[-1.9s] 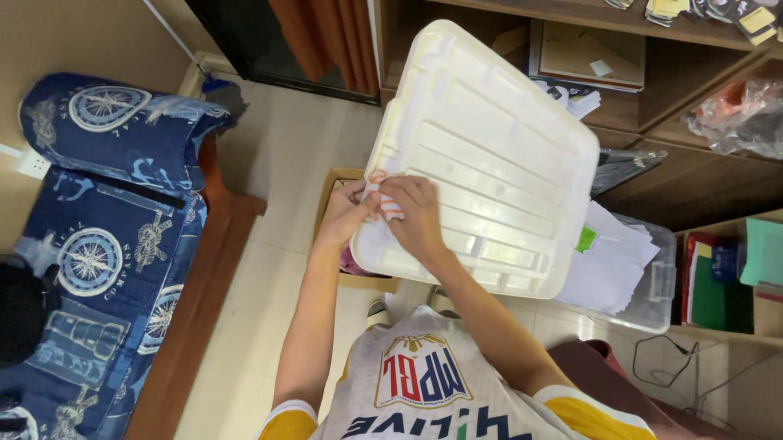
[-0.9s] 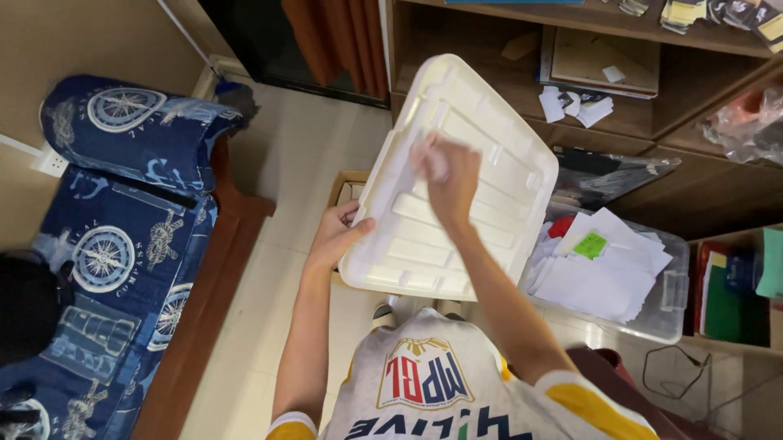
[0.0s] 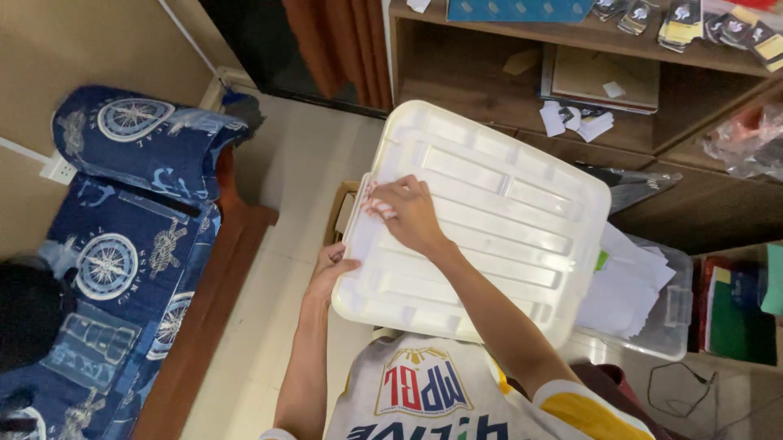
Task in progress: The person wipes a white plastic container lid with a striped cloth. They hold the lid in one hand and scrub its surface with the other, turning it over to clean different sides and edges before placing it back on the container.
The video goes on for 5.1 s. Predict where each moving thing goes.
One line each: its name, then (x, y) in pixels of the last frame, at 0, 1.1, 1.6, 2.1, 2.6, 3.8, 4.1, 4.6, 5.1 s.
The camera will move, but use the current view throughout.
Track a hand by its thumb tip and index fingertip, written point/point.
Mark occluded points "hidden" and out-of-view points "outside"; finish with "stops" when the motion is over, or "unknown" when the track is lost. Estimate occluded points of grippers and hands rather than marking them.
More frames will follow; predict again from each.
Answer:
white plastic container lid: (471, 222) (447, 248) (434, 253) (446, 228) (480, 241) (502, 237) (478, 227) (460, 229) (478, 212)
orange and white striped cloth: (380, 204) (409, 178) (407, 184) (461, 174) (478, 180) (523, 201) (463, 239) (455, 243) (493, 242)
left hand: (358, 260)/(362, 248) (366, 252)/(362, 230) (392, 200)/(390, 192) (363, 195)/(367, 185) (430, 207)/(425, 193) (461, 211)/(451, 196) (472, 201)/(462, 190) (480, 203)/(460, 200) (479, 195)/(462, 190)
right hand: (391, 212)/(375, 198) (406, 175)/(417, 162) (395, 186)/(421, 170) (465, 173)/(479, 165) (476, 187)/(479, 170) (534, 197)/(529, 193) (469, 227)/(464, 226) (442, 244)/(456, 235) (479, 245)/(495, 235)

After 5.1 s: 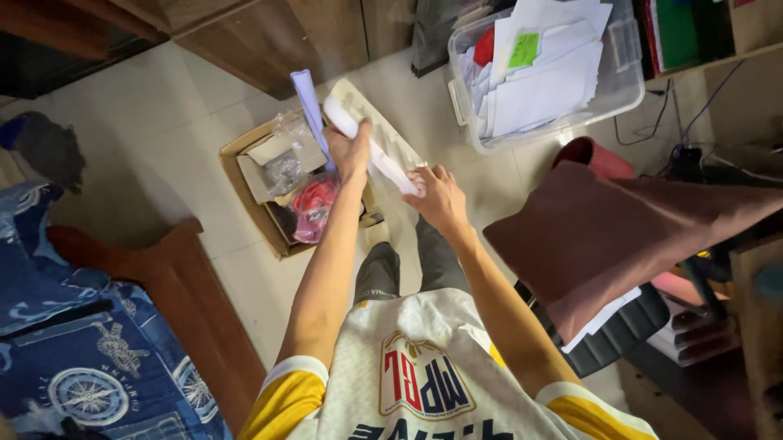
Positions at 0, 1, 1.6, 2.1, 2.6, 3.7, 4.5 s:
white plastic container lid: (379, 149) (393, 64) (380, 33) (383, 30) (383, 21) stops
orange and white striped cloth: (416, 182) outside outside outside (364, 12) outside outside
left hand: (368, 120)/(346, 122) (328, 61)/(316, 85) (329, 30)/(310, 53) (326, 19)/(305, 40) (361, 57)/(366, 54) (351, 17)/(351, 18) (499, 4)/(505, 20)
right hand: (404, 197)/(413, 171) (422, 42)/(429, 25) (400, 16)/outside (396, 24)/(396, 17) (384, 34)/(385, 36) outside (497, 40)/(509, 37)

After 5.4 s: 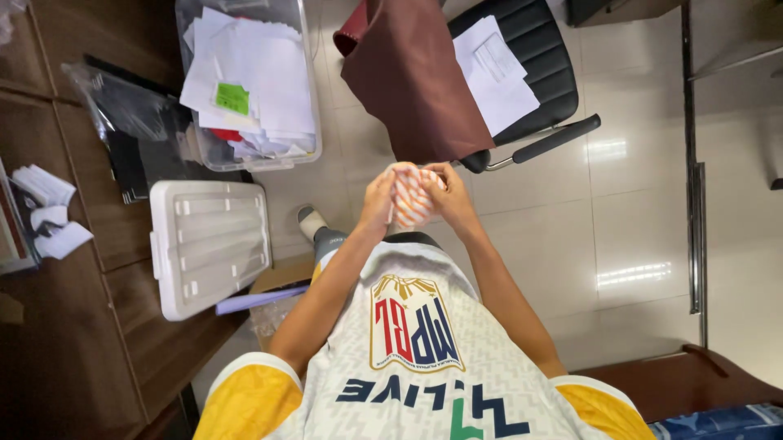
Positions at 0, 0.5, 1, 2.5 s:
orange and white striped cloth: (412, 196) (328, 201) (143, 288) (0, 274)
left hand: (392, 173)/(406, 173) (321, 173)/(335, 173) (179, 263)/(180, 253) (301, 114)/(304, 105)
right hand: (424, 180)/(424, 172) (351, 196)/(347, 191) (195, 268)/(183, 243) (339, 110)/(337, 105)

